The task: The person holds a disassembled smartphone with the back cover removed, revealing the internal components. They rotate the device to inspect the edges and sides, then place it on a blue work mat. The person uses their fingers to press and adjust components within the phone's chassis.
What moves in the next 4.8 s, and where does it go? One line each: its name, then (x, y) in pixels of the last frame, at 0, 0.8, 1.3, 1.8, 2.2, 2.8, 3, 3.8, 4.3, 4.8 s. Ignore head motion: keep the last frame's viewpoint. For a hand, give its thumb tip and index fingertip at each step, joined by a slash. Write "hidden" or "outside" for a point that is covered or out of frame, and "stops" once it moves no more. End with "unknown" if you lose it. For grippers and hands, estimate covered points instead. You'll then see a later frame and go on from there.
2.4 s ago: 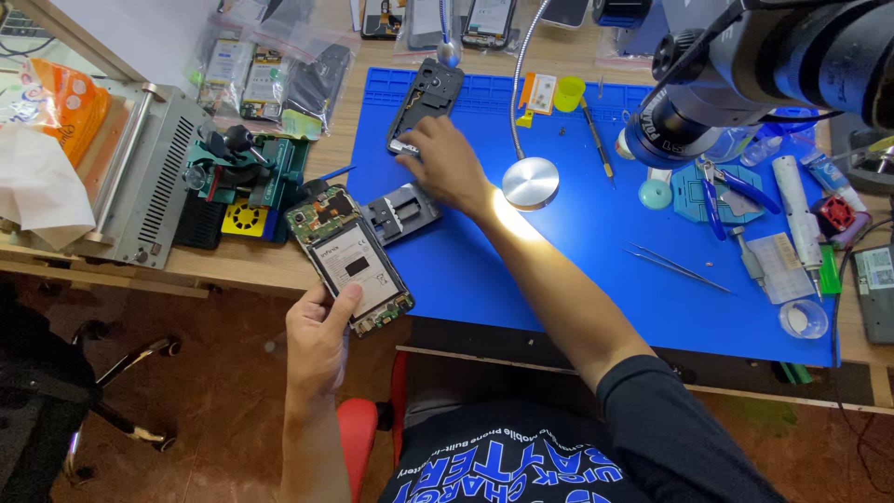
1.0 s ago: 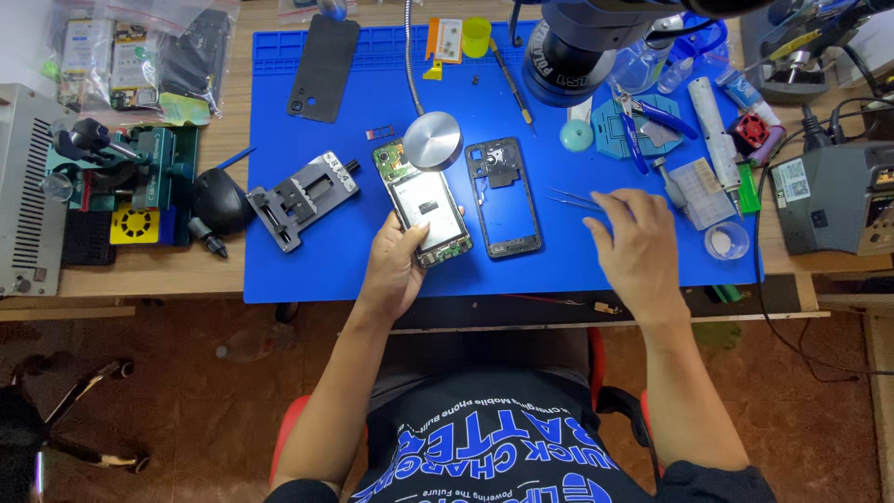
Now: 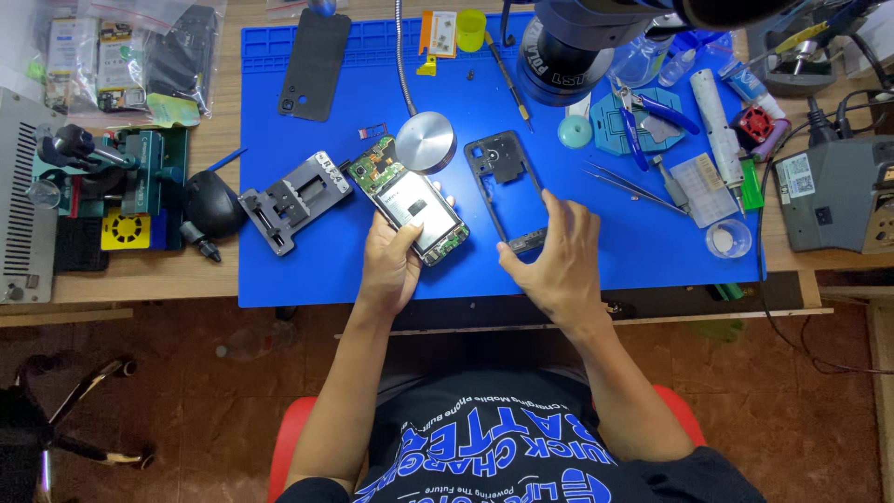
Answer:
opened smartphone with exposed battery and circuit board: (408, 203) (502, 206) (498, 199) (496, 198) (481, 203) (493, 216) (495, 236) (476, 262) (479, 251) (478, 250)
black plastic phone midframe: (511, 193) (503, 189) (498, 196) (495, 195) (542, 160) (537, 166) stops
left hand: (426, 230)/(411, 190) (481, 223)/(497, 195) (471, 219)/(503, 196) (492, 217)/(494, 186) (482, 223)/(486, 189) (477, 241)/(487, 208) (437, 228)/(467, 189) (442, 234)/(455, 230) (482, 222)/(482, 217) (491, 229)/(486, 215)
right hand: (502, 258)/(546, 197) (502, 262)/(548, 196) (494, 269)/(538, 205) (492, 270)/(535, 207) (530, 228)/(576, 180) (510, 237)/(518, 204) (519, 253)/(516, 226) (494, 270)/(488, 276) (503, 247)/(499, 252) (503, 251)/(504, 252)

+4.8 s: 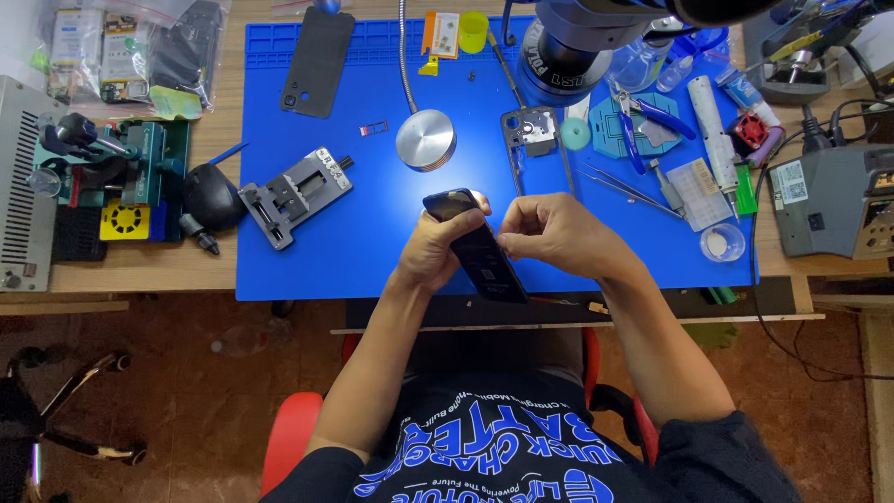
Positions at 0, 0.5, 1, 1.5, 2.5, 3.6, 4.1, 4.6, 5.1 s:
opened smartphone with exposed battery and circuit board: (476, 246) (482, 244) (497, 225) (501, 223) (500, 240) (437, 217) (483, 205) (483, 206) (475, 205)
black plastic phone midframe: (539, 162) (539, 162) (539, 162) (539, 162) (539, 162) (536, 161) (483, 201) (484, 202) (474, 203)
left hand: (489, 226)/(484, 212) (506, 222)/(495, 210) (545, 219)/(528, 209) (538, 200)/(529, 191) (529, 238)/(516, 207) (440, 230)/(433, 203) (503, 235)/(494, 202) (492, 224)/(481, 188) (486, 218)/(485, 191)
right hand: (501, 248)/(501, 249) (505, 245)/(509, 248) (520, 232)/(524, 233) (523, 228)/(523, 228) (510, 272)/(523, 267) (527, 220)/(576, 172) (486, 273)/(526, 208) (494, 276)/(532, 211) (493, 286)/(532, 214)

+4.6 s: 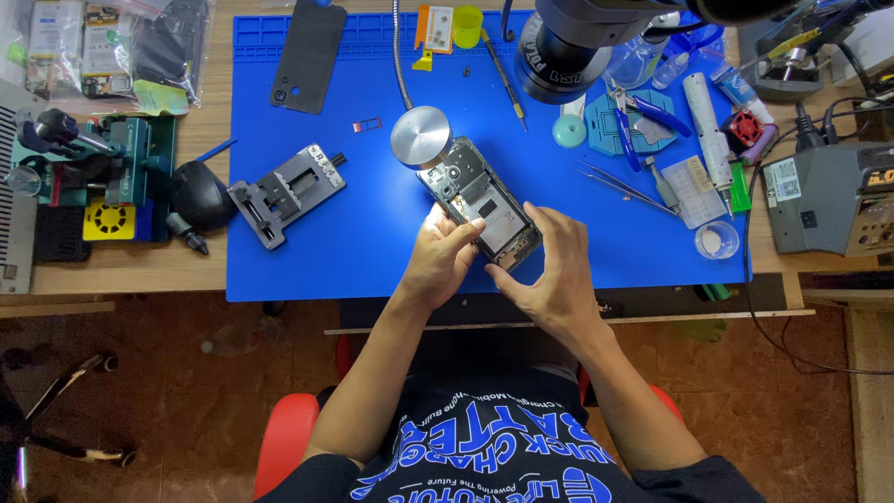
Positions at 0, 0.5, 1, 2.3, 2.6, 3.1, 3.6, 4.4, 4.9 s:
opened smartphone with exposed battery and circuit board: (479, 205) (471, 205) (471, 199) (502, 236) (501, 246) (508, 257) (501, 237) (511, 199) (508, 201)
black plastic phone midframe: (481, 203) (471, 204) (471, 198) (503, 235) (501, 245) (509, 256) (502, 236) (515, 198) (509, 200)
left hand: (488, 224)/(477, 187) (482, 218)/(481, 190) (481, 223)/(472, 193) (476, 221)/(497, 209) (480, 229)/(500, 218) (493, 240)/(512, 232) (477, 225)/(494, 213) (511, 225)/(489, 180) (515, 232)/(491, 182)
right hand: (491, 277)/(528, 212) (490, 287)/(528, 214) (493, 275)/(530, 216) (564, 194)/(541, 188) (528, 177)/(521, 193) (507, 186)/(511, 209) (539, 158)/(523, 157) (521, 263)/(523, 215) (526, 261)/(525, 216)

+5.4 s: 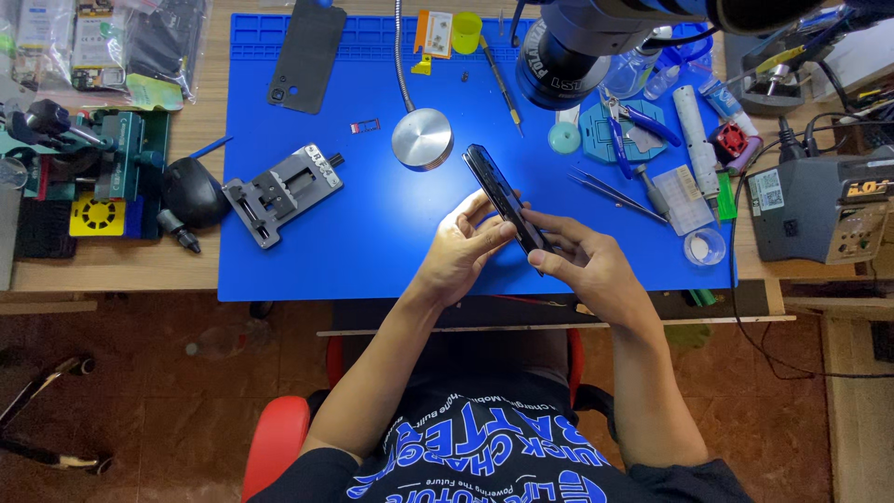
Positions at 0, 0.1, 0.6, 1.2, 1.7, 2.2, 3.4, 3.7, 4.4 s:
left hand: (518, 235)/(507, 189) (518, 234)/(506, 189) (520, 232)/(501, 183) (516, 215)/(495, 186) (527, 231)/(509, 194) (516, 214)/(499, 185) (501, 211)/(486, 195) (502, 213)/(487, 197) (538, 235)/(505, 195)
right hand: (530, 264)/(526, 222) (529, 261)/(524, 218) (531, 257)/(531, 214) (569, 252)/(561, 223) (557, 262)/(545, 231) (565, 257)/(559, 226) (561, 248)/(561, 228) (561, 243)/(559, 228) (577, 243)/(574, 235)

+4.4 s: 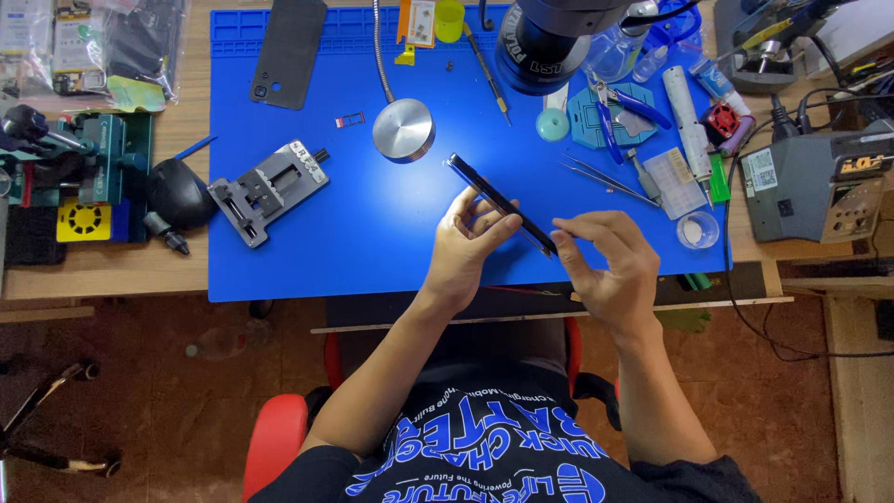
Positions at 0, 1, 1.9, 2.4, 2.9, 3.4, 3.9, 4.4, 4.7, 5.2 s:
opened smartphone with exposed battery and circuit board: (503, 205) (484, 187) (507, 191) (515, 206) (506, 199) (491, 195) (489, 197) (482, 190) (488, 192) (478, 187)
black plastic phone midframe: (506, 204) (488, 181) (510, 184) (520, 199) (511, 196) (497, 189) (495, 191) (488, 184) (492, 188) (482, 184)
left hand: (525, 225)/(492, 186) (525, 228)/(452, 167) (510, 223)/(461, 170) (516, 229)/(490, 182) (535, 226)/(487, 175) (534, 228)/(477, 183) (528, 229)/(468, 181) (535, 238)/(457, 177) (529, 222)/(484, 180) (510, 202)/(465, 173)
right hand: (563, 232)/(559, 224) (530, 234)/(526, 219) (547, 209)/(551, 206) (567, 204)/(569, 193) (557, 209)/(556, 205) (516, 208)/(522, 205) (509, 211)/(515, 204) (512, 205)/(516, 207) (520, 192)/(517, 179) (514, 216)/(515, 213)

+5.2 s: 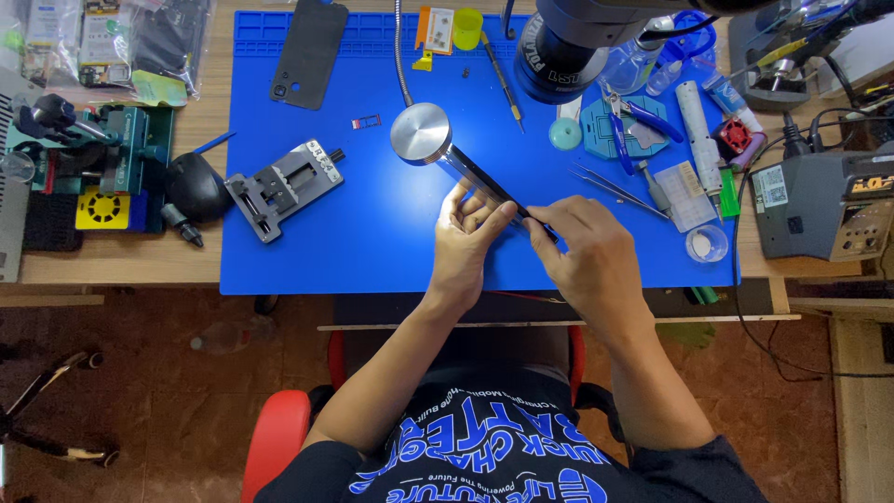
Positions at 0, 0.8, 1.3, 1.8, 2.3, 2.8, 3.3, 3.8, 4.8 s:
opened smartphone with exposed battery and circuit board: (493, 191) (483, 183) (492, 179) (496, 179) (517, 193) (503, 185) (498, 187) (503, 190) (526, 221)
black plastic phone midframe: (497, 189) (487, 180) (498, 173) (503, 173) (521, 190) (507, 182) (504, 181) (507, 187) (530, 218)
left hand: (525, 207)/(479, 178) (515, 197)/(492, 177) (526, 204)/(477, 176) (541, 213)/(474, 176) (524, 200)/(502, 181) (544, 212)/(497, 177) (546, 224)/(487, 180) (522, 196)/(482, 172) (538, 244)/(486, 183)
right hand: (529, 221)/(529, 218) (521, 198)/(522, 196) (514, 192)/(518, 182) (524, 186)/(529, 189) (561, 168)/(553, 159) (525, 182)/(525, 176) (509, 189)/(511, 185) (538, 213)/(536, 207) (636, 212)/(569, 207)

